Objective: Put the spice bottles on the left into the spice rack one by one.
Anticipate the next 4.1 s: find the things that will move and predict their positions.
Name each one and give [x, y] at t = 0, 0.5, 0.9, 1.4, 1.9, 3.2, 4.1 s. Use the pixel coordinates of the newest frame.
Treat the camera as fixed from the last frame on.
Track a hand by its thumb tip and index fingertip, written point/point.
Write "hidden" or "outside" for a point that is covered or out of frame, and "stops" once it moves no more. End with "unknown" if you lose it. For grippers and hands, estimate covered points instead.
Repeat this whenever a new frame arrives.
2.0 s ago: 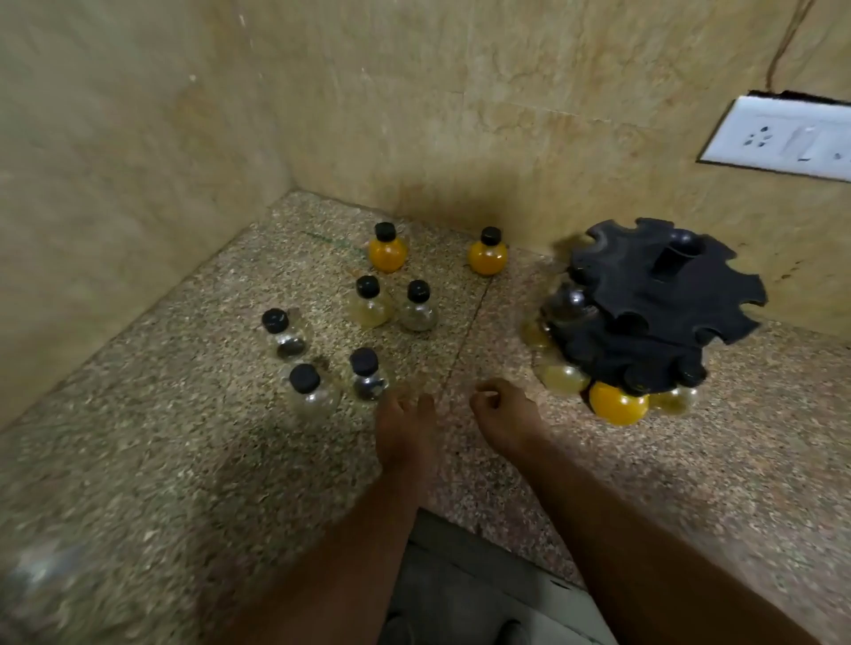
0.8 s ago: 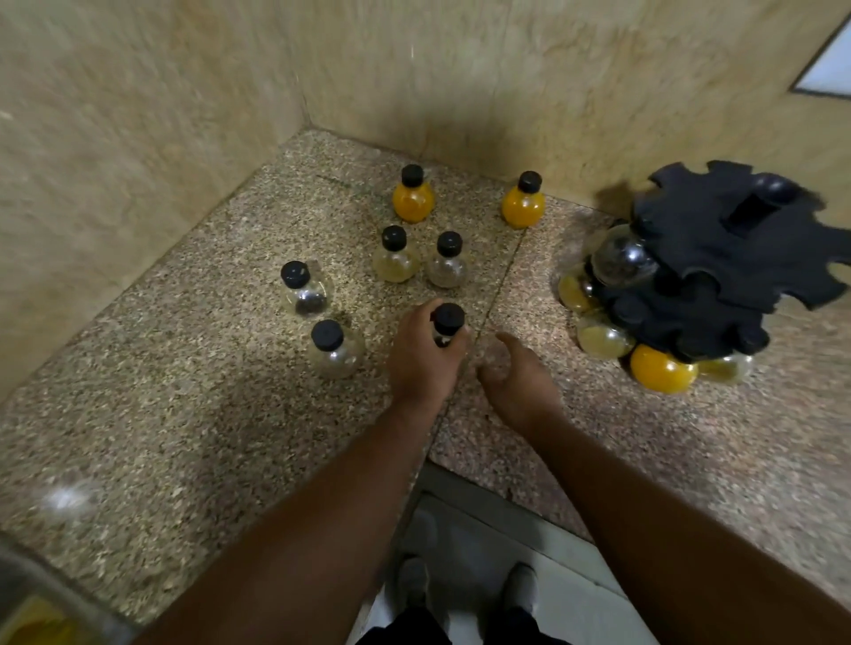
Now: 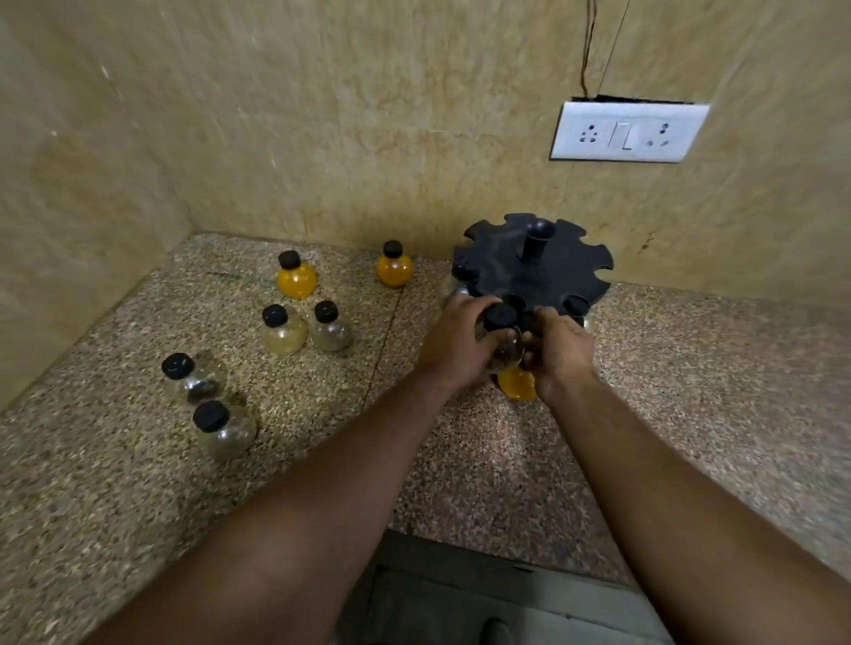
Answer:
clear round spice bottle with black cap: [501, 336] [521, 332] [505, 325] [454, 259] stops
clear round spice bottle with black cap: [223, 430] [223, 430] [223, 430] [223, 430] [223, 430] [373, 357] [532, 330]
left hand: [510, 330]/[496, 300] [536, 310]/[512, 287] [512, 300]/[484, 279] [384, 372]/[380, 370] [251, 453]/[236, 457] [388, 355]/[366, 339] [541, 318]/[522, 290]
right hand: [537, 314]/[534, 321] [552, 306]/[541, 309] [540, 307]/[525, 316] [408, 372]/[406, 387] [282, 462]/[304, 422] [414, 347]/[412, 351] [556, 305]/[548, 316]

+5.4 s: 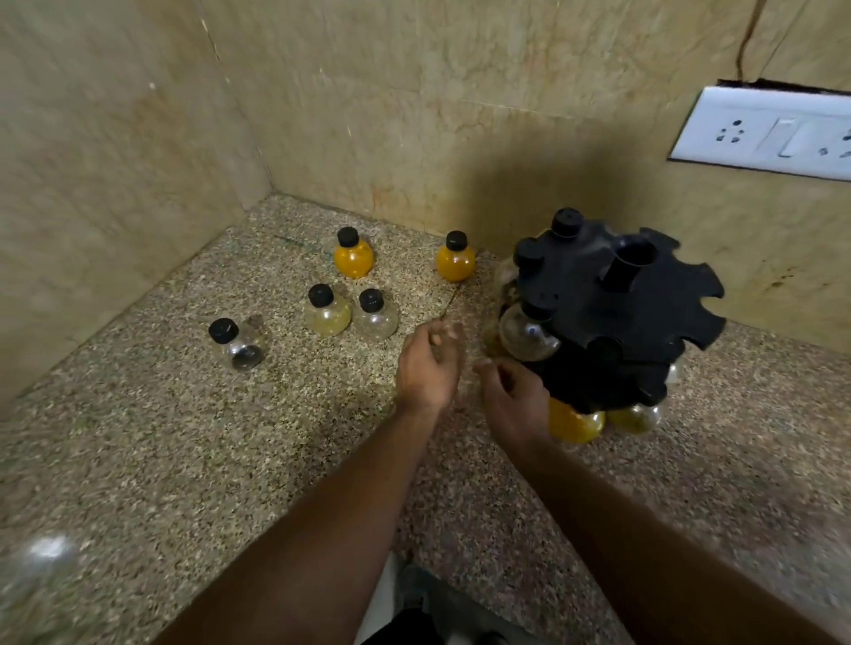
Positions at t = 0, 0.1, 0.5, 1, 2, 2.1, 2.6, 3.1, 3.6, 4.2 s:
clear round spice bottle with black cap: [375, 315] [375, 315] [376, 311] [376, 311] [487, 391] [517, 393] [595, 376] [580, 361] [518, 299] [519, 286]
black revolving spice rack: [614, 313] [614, 313] [614, 313] [614, 313] [614, 313] [614, 313] [610, 291] [613, 294] [617, 310] [616, 304]
left hand: [451, 333]/[442, 322] [423, 329]/[410, 320] [380, 308]/[362, 287] [381, 302]/[364, 284] [504, 393]/[480, 358] [535, 397]/[512, 358] [612, 369]/[594, 324] [593, 348]/[571, 308] [508, 288]/[500, 251] [434, 268]/[425, 253]
right hand: [485, 361]/[480, 385] [452, 362]/[450, 365] [387, 373]/[411, 342] [363, 377]/[402, 331] [547, 374]/[530, 384] [590, 370]/[567, 375] [635, 342]/[624, 348] [613, 349]/[604, 340] [519, 332]/[490, 346] [421, 313]/[447, 301]

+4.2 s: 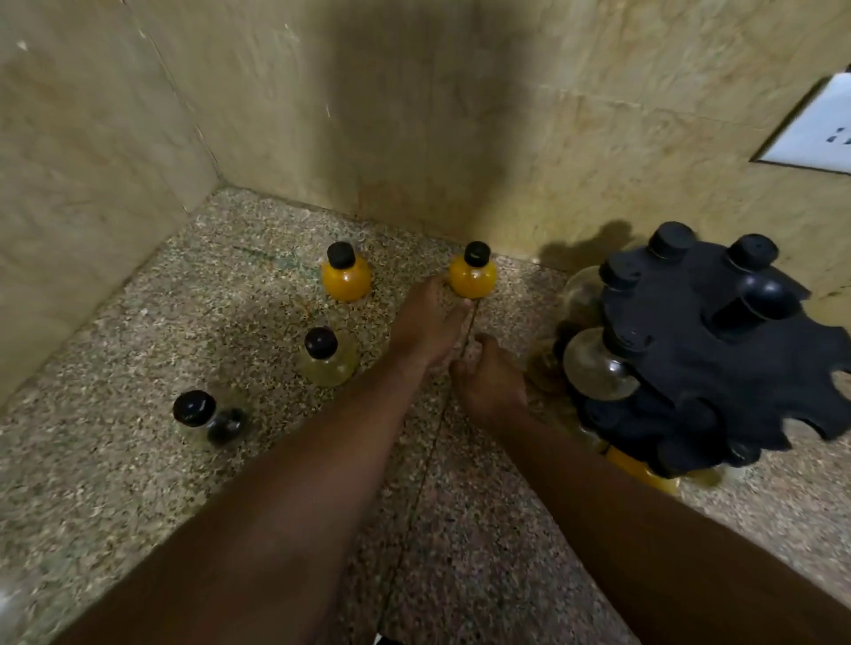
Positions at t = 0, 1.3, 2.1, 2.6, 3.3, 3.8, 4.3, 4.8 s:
orange spice bottle with black cap: [473, 273] [471, 277] [548, 437] [707, 471] [692, 430] [614, 374] stops
black revolving spice rack: [725, 352] [725, 352] [725, 352] [696, 326] [684, 316] [681, 332] stops
left hand: [468, 299]/[449, 276] [487, 271]/[470, 250] [578, 439]/[548, 398] [757, 463]/[715, 400] [719, 421]/[688, 357] [521, 382]/[498, 354] [352, 383]/[307, 356] [338, 349]/[311, 317]
right hand: [455, 357]/[479, 334] [427, 353]/[464, 322] [656, 442]/[622, 437] [758, 420]/[725, 414] [763, 411]/[728, 423] [579, 425]/[574, 452] [376, 417]/[396, 379] [341, 441]/[379, 364]

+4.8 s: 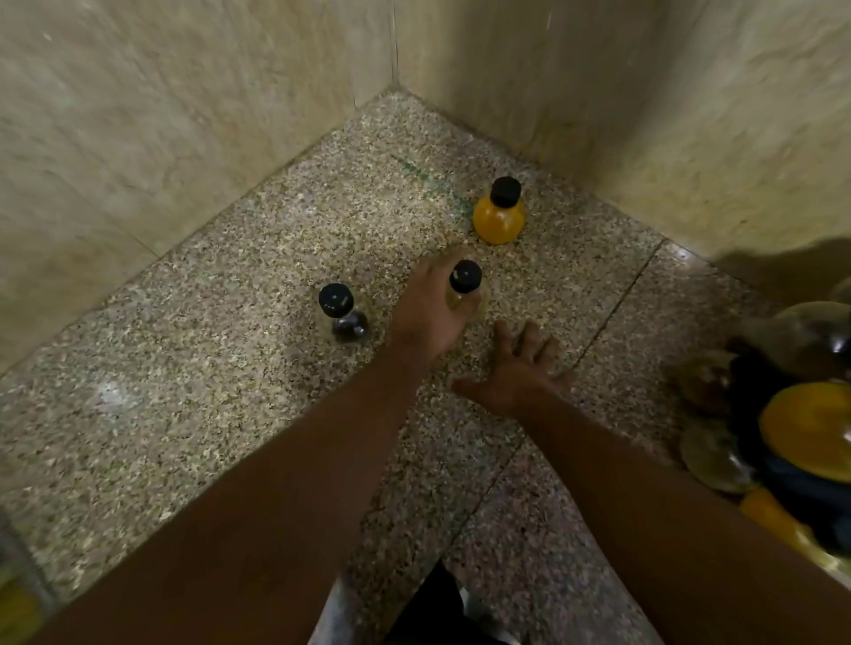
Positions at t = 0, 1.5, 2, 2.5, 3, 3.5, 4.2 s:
pale yellow spice bottle with black cap: [463, 286] outside outside [815, 398] [817, 383] stops
black revolving spice rack: [804, 465] outside outside outside outside stops
left hand: [479, 290]/[461, 249] outside outside [835, 406]/[817, 349] [571, 302]/[547, 271] [518, 234]/[482, 197] [524, 205]/[502, 180]
right hand: [449, 379]/[505, 319] outside outside [848, 522]/[814, 494] [598, 353]/[597, 340] [510, 304]/[543, 271] [488, 296]/[527, 256]

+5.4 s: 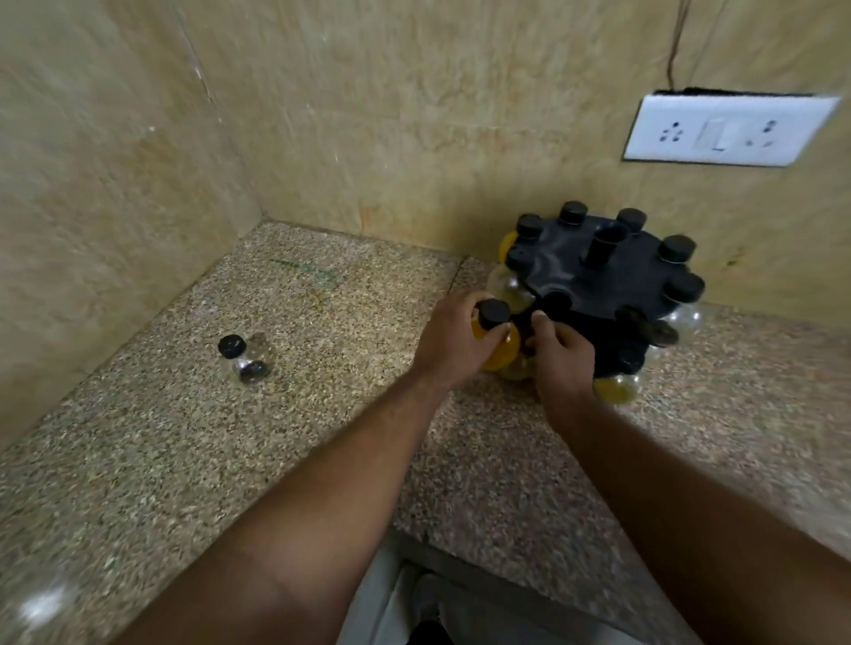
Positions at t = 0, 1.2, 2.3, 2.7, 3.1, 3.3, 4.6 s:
orange spice bottle with black cap: [496, 336] [580, 335] [511, 294] stops
clear bottle with dark spice: [243, 359] [243, 359] [243, 359] [242, 357] [253, 359] [262, 359] [564, 343]
black revolving spice rack: [596, 286] [596, 271] [561, 318] [561, 318] [561, 318] [561, 318] [594, 273]
left hand: [509, 326]/[490, 300] [592, 316]/[561, 289] [274, 376]/[252, 366] [237, 354]/[214, 342] [245, 345]/[231, 336] [258, 344]/[241, 336] [576, 328]/[561, 297]
right hand: [542, 310]/[526, 333] [615, 321]/[605, 330] [314, 381]/[331, 360] [270, 420]/[293, 372] [264, 426]/[288, 366] [278, 404]/[296, 360] [614, 323]/[598, 335]

